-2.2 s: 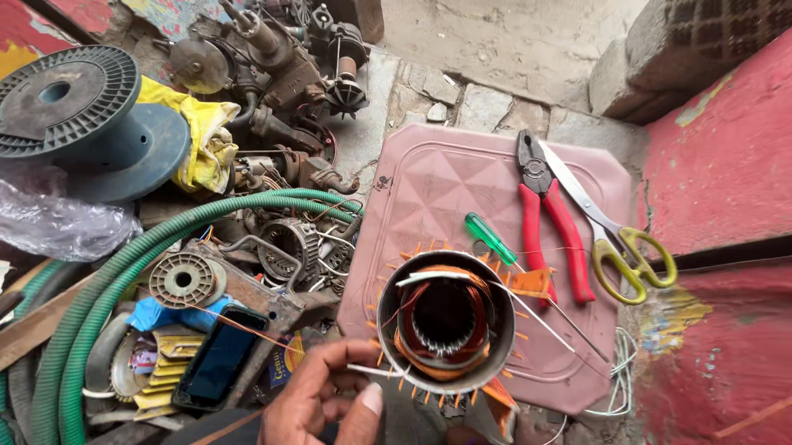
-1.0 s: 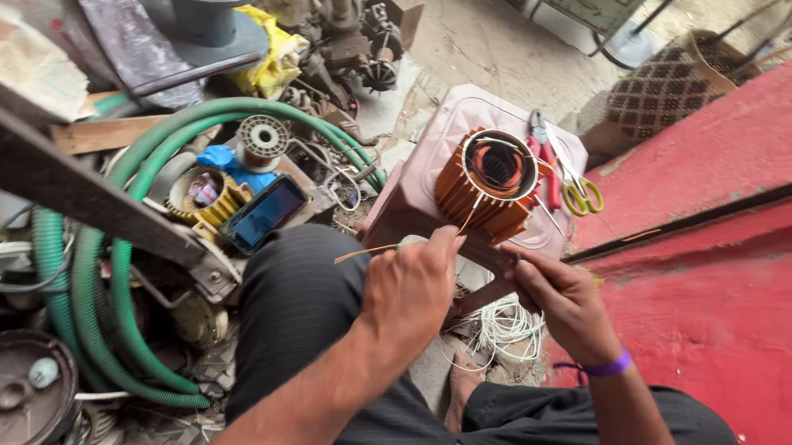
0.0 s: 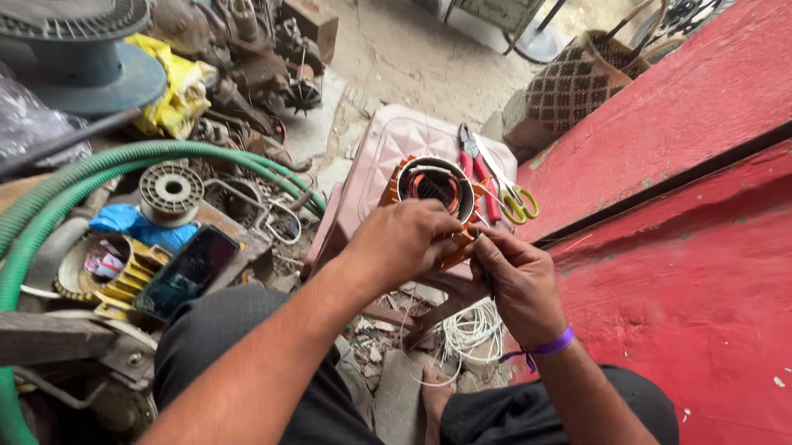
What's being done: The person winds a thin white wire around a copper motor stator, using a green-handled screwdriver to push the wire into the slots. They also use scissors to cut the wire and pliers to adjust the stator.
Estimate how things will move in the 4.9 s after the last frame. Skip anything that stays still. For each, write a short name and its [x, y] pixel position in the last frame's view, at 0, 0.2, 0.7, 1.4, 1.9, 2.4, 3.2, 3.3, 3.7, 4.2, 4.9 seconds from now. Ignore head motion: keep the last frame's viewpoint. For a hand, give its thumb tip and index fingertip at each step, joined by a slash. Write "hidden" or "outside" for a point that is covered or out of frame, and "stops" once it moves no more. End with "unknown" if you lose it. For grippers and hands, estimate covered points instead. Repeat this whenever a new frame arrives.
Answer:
copper lead wire with white sleeve: [468, 227] [468, 234] [465, 257] [450, 253] [447, 252] [452, 256] [471, 236] [474, 231] [474, 221] [470, 228] [462, 243]
small dark-handled scraping blade: [485, 269] [491, 265] [474, 247] hidden hidden hidden hidden hidden hidden hidden [456, 290]
left hand: [452, 246]/[458, 231] [447, 240]/[451, 233] [438, 241]/[450, 240] [433, 251]/[445, 244] [432, 249]/[443, 244] [433, 251]/[444, 241] [449, 227]/[463, 221] [451, 225]/[465, 219] [453, 231]/[464, 217] [456, 234]/[465, 221] [438, 242]/[452, 234]
right hand: [484, 244]/[470, 233] [492, 248]/[480, 231] [484, 254]/[478, 230] [475, 270]/[443, 261] [469, 271]/[436, 261] [446, 261]/[459, 246] [470, 264]/[486, 250] [467, 261]/[472, 249] [453, 234]/[468, 222] [462, 237]/[472, 228] [467, 258]/[470, 241]

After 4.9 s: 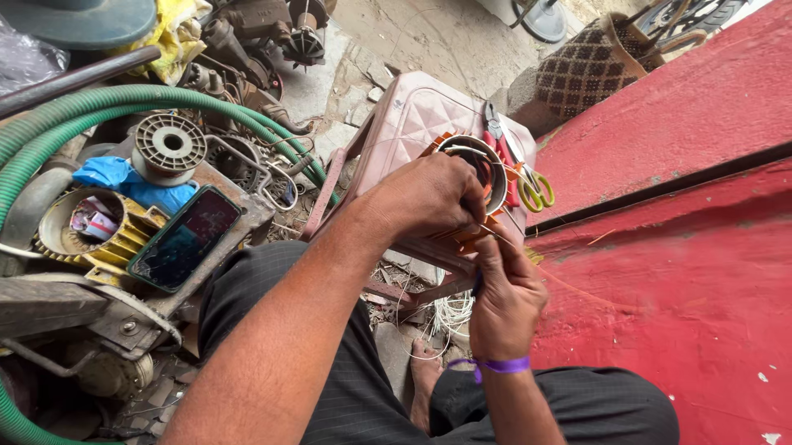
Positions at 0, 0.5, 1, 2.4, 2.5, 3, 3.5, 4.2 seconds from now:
copper lead wire with white sleeve: [490, 231] [492, 237] [493, 244] [479, 227] [482, 230] [485, 243] [485, 238] [490, 207]
small dark-handled scraping blade: [478, 279] [466, 286] [480, 298] hidden hidden hidden [447, 272] hidden
left hand: [465, 227]/[479, 220] [465, 230]/[476, 223] [461, 229]/[474, 223] [451, 216]/[478, 217] [451, 218]/[477, 219] [456, 224]/[478, 222] [462, 233]/[475, 220] [462, 202]/[482, 195]
right hand: [495, 248]/[497, 230] [501, 247]/[489, 240] [506, 264]/[497, 248] [505, 235]/[472, 235] [504, 246]/[474, 242] [506, 272]/[481, 260] [479, 228]/[478, 219] [481, 240]/[491, 219]

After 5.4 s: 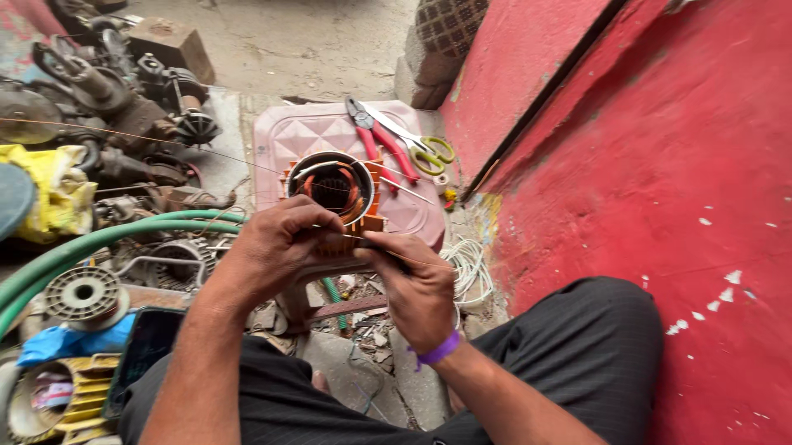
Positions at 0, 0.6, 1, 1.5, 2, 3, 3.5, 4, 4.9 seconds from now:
copper lead wire with white sleeve: [354, 237] [354, 252] [341, 256] [334, 253] [335, 246] [354, 244] [358, 237] [369, 234] [360, 238]
small dark-handled scraping blade: [396, 260] [361, 257] [366, 287] hidden hidden [360, 243] [361, 247] [384, 244] [377, 285]
right hand: [363, 257]/[366, 234] [341, 245]/[344, 228] [338, 267]/[352, 251] [335, 280]/[333, 259] [342, 273]/[324, 249] [360, 256]/[341, 231] [360, 253]/[349, 230] [365, 251]/[364, 222] [374, 247]/[366, 227]

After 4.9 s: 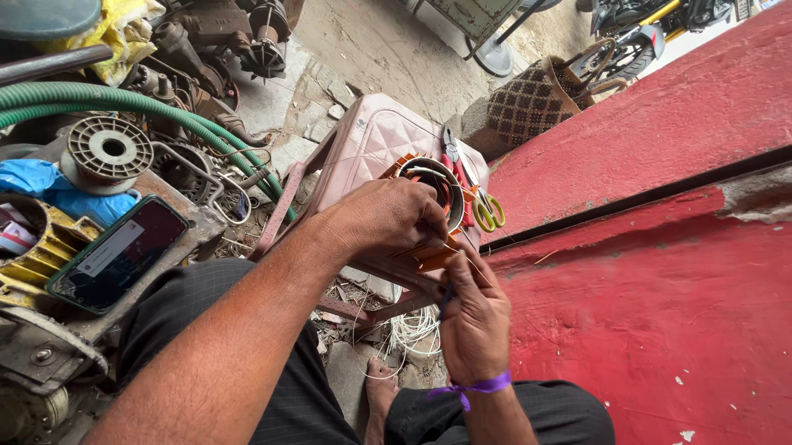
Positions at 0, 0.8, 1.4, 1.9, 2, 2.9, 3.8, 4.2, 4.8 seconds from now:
copper lead wire with white sleeve: [455, 251] [453, 262] [454, 266] [444, 250] [447, 251] [440, 265] [445, 266] [442, 269] [407, 247]
small dark-handled scraping blade: [445, 297] [443, 302] [450, 300] hidden hidden hidden [468, 291] [453, 287] [426, 281]
left hand: [432, 249]/[442, 239] [431, 256]/[441, 247] [429, 252]/[443, 247] [420, 242]/[443, 243] [417, 239]/[443, 243] [426, 258]/[438, 248] [432, 255]/[438, 247] [435, 254]/[439, 250] [441, 261]/[410, 235]
right hand: [466, 265]/[461, 245] [469, 268]/[457, 262] [457, 281]/[472, 267] [463, 262]/[437, 254] [462, 265]/[440, 259] [442, 288]/[440, 269] [446, 282]/[457, 261] [451, 295]/[460, 278] [378, 325]/[383, 305]

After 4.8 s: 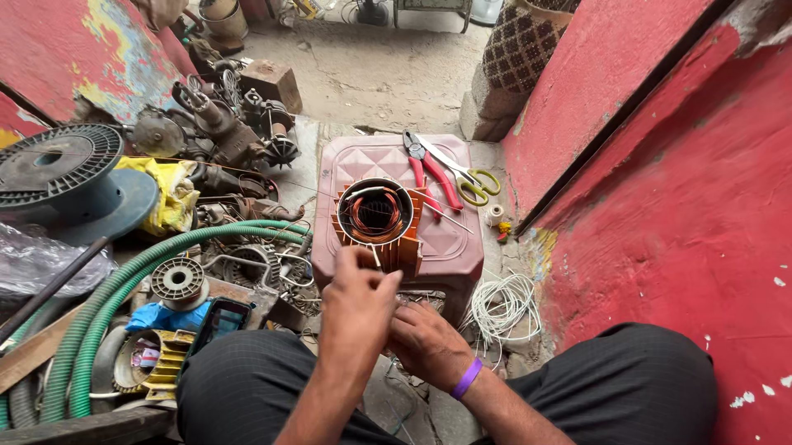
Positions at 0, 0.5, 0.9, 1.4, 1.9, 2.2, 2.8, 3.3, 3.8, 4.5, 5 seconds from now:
copper lead wire with white sleeve: [379, 266] [359, 287] [361, 281] [357, 291] [390, 296] stops
copper lead wire with white sleeve: [448, 218] [448, 218] [448, 218] [448, 218] [442, 216] [457, 218] [514, 154] [516, 150] [493, 213] [491, 222] [491, 222]
small dark-handled scraping blade: [393, 290] [370, 294] [352, 317] hidden hidden hidden hidden hidden [483, 208] hidden hidden
left hand: [396, 268]/[369, 256] [341, 306]/[357, 286] [328, 304]/[351, 275] [332, 329]/[352, 318] [418, 218]/[415, 199] [435, 216]/[442, 189] [465, 167]/[469, 168] [467, 170]/[473, 174] [425, 207]/[441, 199] [426, 211]/[442, 208] [431, 212]/[446, 213]
right hand: [383, 342]/[377, 323] [371, 285]/[370, 268] [352, 308]/[350, 282] [421, 277]/[421, 252] [446, 232]/[446, 213] [456, 215]/[455, 197] [465, 161]/[464, 151] [427, 169]/[423, 162] [486, 205]/[481, 191] [482, 221]/[448, 218] [473, 219]/[443, 222]

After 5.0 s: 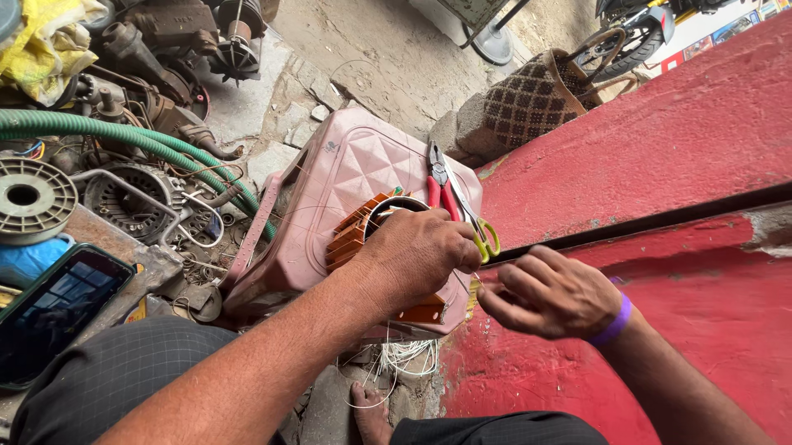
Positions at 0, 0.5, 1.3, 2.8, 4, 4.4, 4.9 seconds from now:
copper lead wire with white sleeve: [476, 278] [479, 277] [470, 282] [476, 281] [473, 280] [466, 291] [462, 288]
small dark-handled scraping blade: hidden [491, 292] [471, 316] [464, 333] hidden hidden hidden
right hand: [500, 295]/[478, 291] [472, 285]/[488, 268] [480, 300]/[478, 281] [489, 288]/[477, 283] [474, 292]/[482, 282] [477, 311]/[466, 301] [478, 301]/[460, 299]

